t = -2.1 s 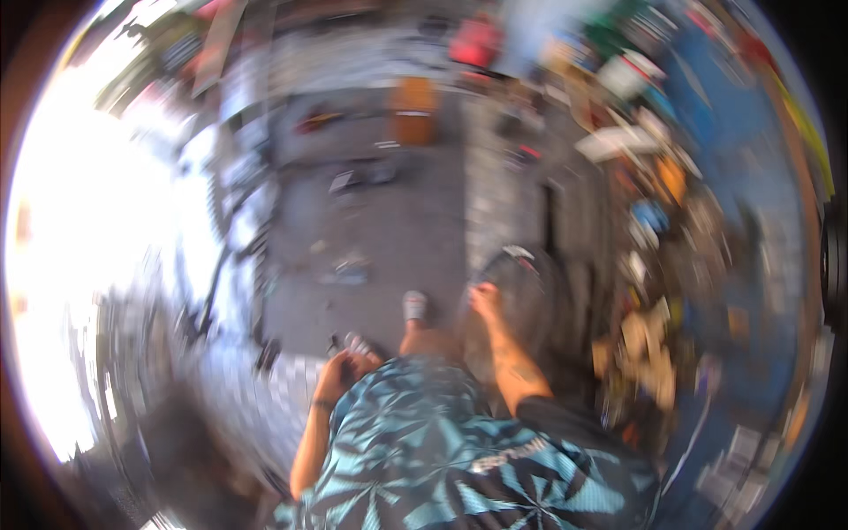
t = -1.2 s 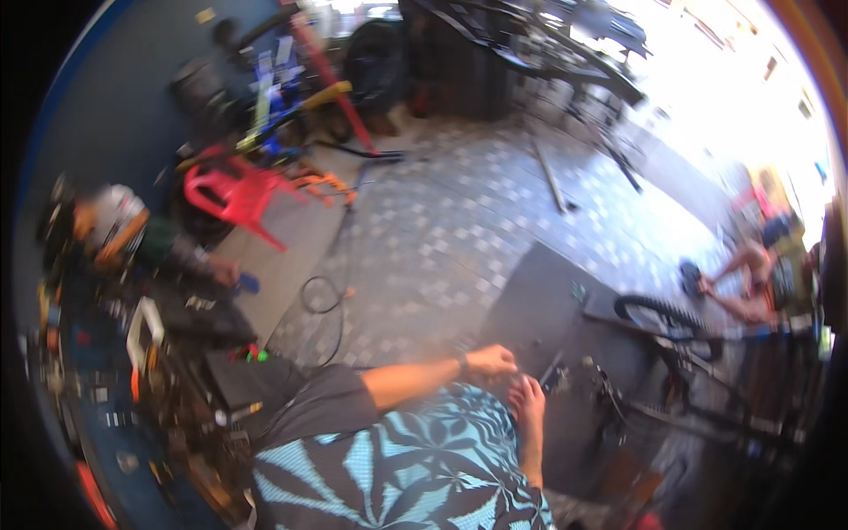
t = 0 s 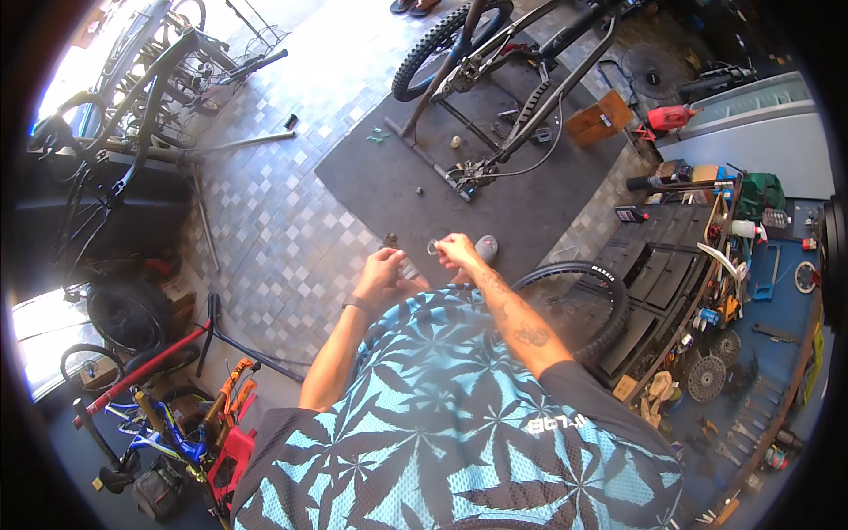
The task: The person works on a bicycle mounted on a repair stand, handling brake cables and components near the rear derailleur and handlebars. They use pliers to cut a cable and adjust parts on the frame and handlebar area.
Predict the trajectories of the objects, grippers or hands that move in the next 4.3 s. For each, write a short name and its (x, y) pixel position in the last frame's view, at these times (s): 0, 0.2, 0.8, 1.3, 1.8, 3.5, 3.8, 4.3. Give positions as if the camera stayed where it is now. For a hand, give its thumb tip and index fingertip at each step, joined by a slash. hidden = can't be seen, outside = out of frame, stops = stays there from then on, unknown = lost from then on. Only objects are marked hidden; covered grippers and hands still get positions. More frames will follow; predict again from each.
black cable cutter pliers: (390, 244) (365, 255) (457, 250) (579, 282) (629, 292) (582, 462) hidden hidden
small coil of thin cable: (433, 248) (394, 173) hidden hidden hidden hidden hidden hidden
left hand: (401, 253)/(405, 256) (377, 263)/(380, 264) (462, 286)/(465, 278) (586, 166)/(581, 167) (504, 199)/(474, 174) (573, 216)/(564, 218) (572, 220)/(564, 224) (551, 217)/(542, 221)
right hand: (432, 240)/(436, 244) (419, 194)/(419, 196) (449, 244)/(446, 257) (588, 257)/(581, 263) (646, 271)/(632, 271) (590, 456)/(580, 463) (630, 439)/(636, 448) (744, 373)/(751, 375)

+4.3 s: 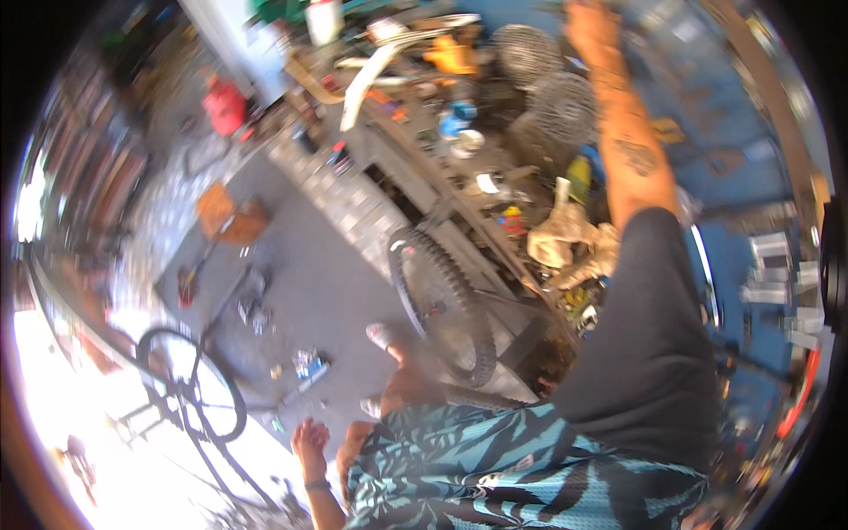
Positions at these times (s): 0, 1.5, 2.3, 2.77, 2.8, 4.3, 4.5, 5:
dark green T-handle hex key: (556, 11) (299, 471) (298, 471) (301, 465) (302, 464) (309, 461) stops
black rear derailleur: (289, 503) (289, 503) (293, 498) (298, 491) (298, 490) (306, 486) stops
left hand: (307, 420)/(313, 418) (275, 495)/(275, 484) (286, 484)/(285, 475) (278, 473)/(289, 466) (275, 473)/(287, 464) (305, 486)/(300, 469) stops
right hand: (574, 24)/(579, 8) (292, 478)/(292, 469) (294, 476)/(294, 468) (297, 472)/(310, 475) (296, 472)/(310, 473) (308, 467)/(308, 460) (310, 466)/(309, 453) (311, 463)/(315, 456)

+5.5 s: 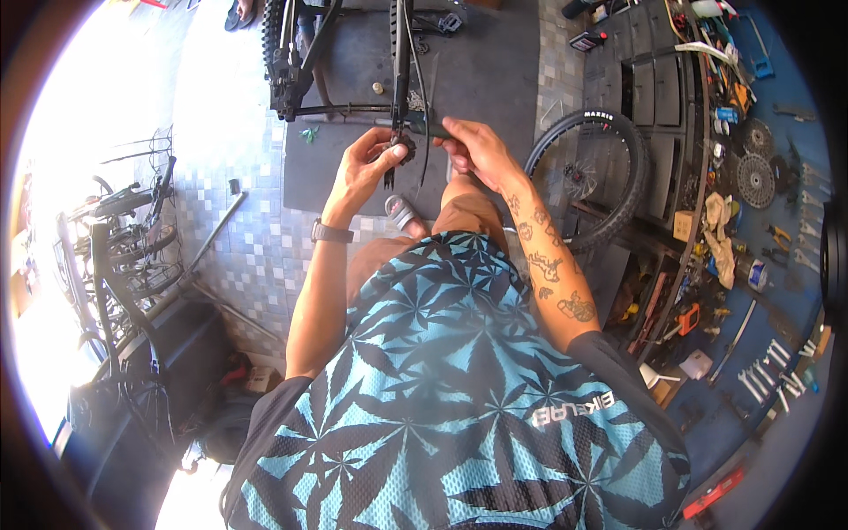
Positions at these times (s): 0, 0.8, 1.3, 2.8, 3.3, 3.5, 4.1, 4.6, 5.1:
dark green T-handle hex key: (429, 127) (546, 107) (554, 77) (803, 186) (799, 180) (792, 160) (750, 81) (675, 0) outside
black rear derailleur: (400, 150) (478, 119) (465, 58) (437, 49) stops
left hand: (405, 148)/(402, 139) (453, 115)/(461, 121) (456, 65)/(455, 71) outside/(535, 2) (531, 10)/(525, 18) (532, 8)/(527, 15) (552, 25)/(545, 29) outside (273, 43)/(242, 44)
right hand: (447, 126)/(439, 140) (548, 92)/(540, 103) (543, 76)/(546, 74) (799, 180)/(803, 188) (797, 174)/(803, 182) (793, 166)/(797, 178) (789, 174)/(796, 168) outside outside

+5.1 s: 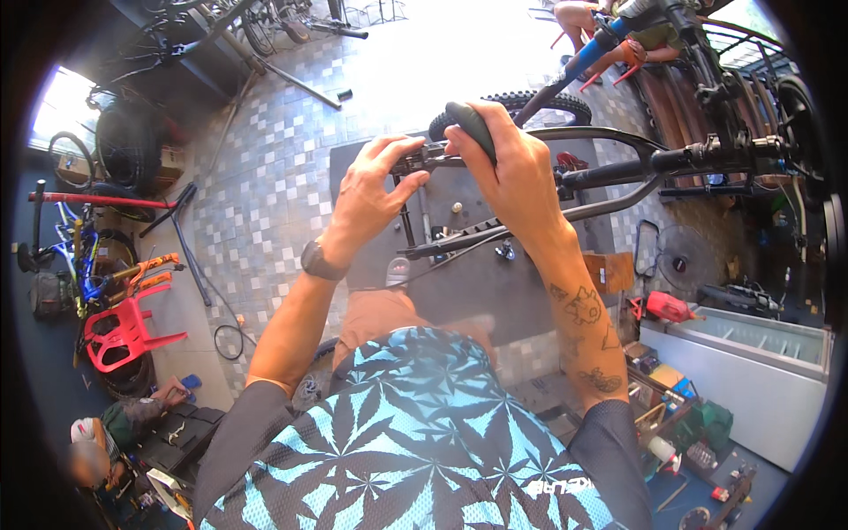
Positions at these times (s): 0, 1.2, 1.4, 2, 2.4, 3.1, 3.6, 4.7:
dark green T-handle hex key: (470, 129) (365, 127) (350, 127) (362, 123) (372, 119) (428, 148) (455, 137) (448, 191)
left hand: (424, 171)/(421, 139) (405, 173)/(405, 164) (387, 191)/(386, 180) (370, 183)/(367, 161) (402, 162)/(395, 137) (419, 177)/(443, 167) (453, 172)/(463, 161) (435, 197)/(452, 207)
right hand: (459, 133)/(466, 108) (378, 148)/(380, 103) (333, 144)/(341, 112) (303, 157)/(312, 165) (358, 111)/(344, 108) (408, 173)/(410, 148) (408, 172)/(470, 168) (422, 219)/(460, 203)

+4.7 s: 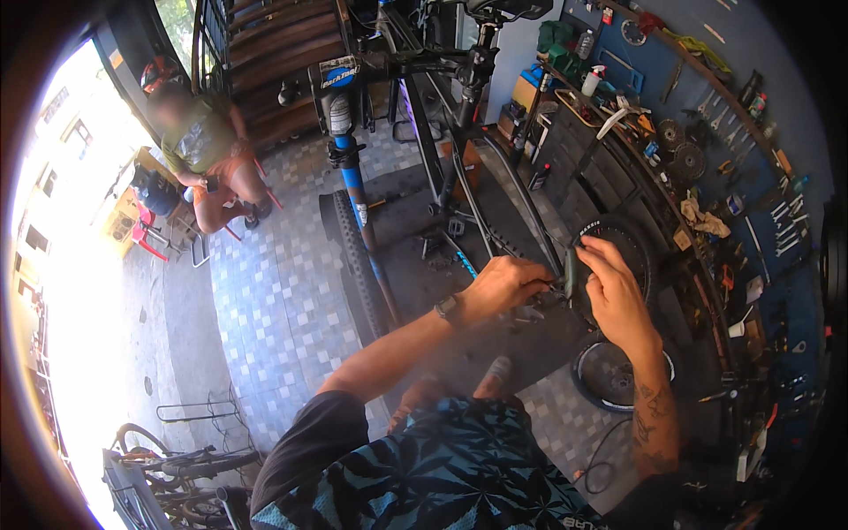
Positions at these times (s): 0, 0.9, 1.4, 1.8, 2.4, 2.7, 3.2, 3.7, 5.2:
dark green T-handle hex key: (570, 272) (576, 260) (579, 297) (574, 312) (592, 310) (593, 309) (592, 331) (602, 322) (611, 325)
left hand: (545, 291)/(549, 278) (556, 284)/(558, 275) (556, 321)/(555, 308) (555, 325)/(558, 312) (547, 310)/(549, 292) (533, 309)/(514, 299) (549, 300)/(537, 310) (554, 301)/(542, 311) (556, 308)/(543, 321)
right hand: (593, 280)/(579, 262) (587, 266)/(576, 244) (581, 309)/(579, 281) (580, 321)/(581, 291) (582, 310)/(598, 298) (588, 331)/(590, 286) (594, 327)/(587, 305) (598, 335)/(577, 307) (600, 332)/(608, 315)

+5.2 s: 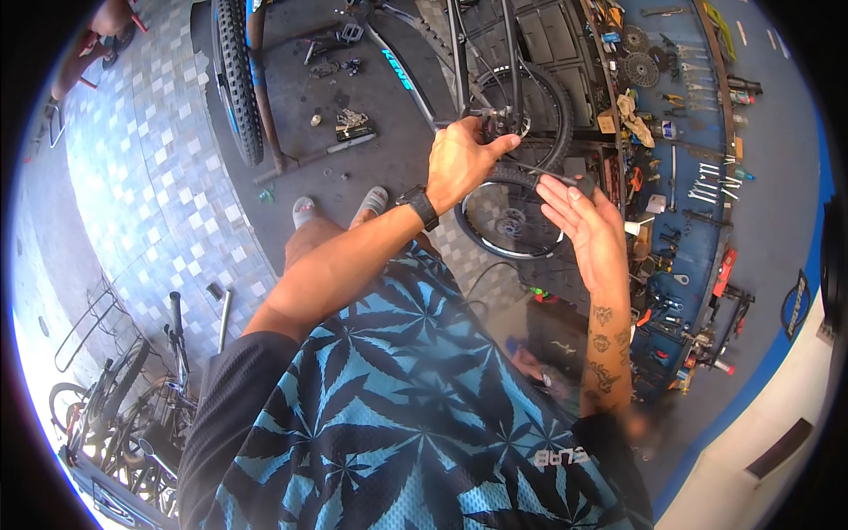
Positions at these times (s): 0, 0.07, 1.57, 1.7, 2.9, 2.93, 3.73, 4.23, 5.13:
dark green T-handle hex key: (584, 187) (585, 182) (568, 179) (565, 168) (565, 187) (560, 187) (571, 193) (560, 205) (576, 203)
right hand: (576, 192)/(576, 173) (574, 192)/(564, 171) (592, 185)/(576, 157) (588, 162)/(559, 145) (590, 176)/(565, 161) (587, 176)/(560, 165) (592, 202)/(585, 173) (559, 202)/(566, 191) (565, 207)/(578, 185)

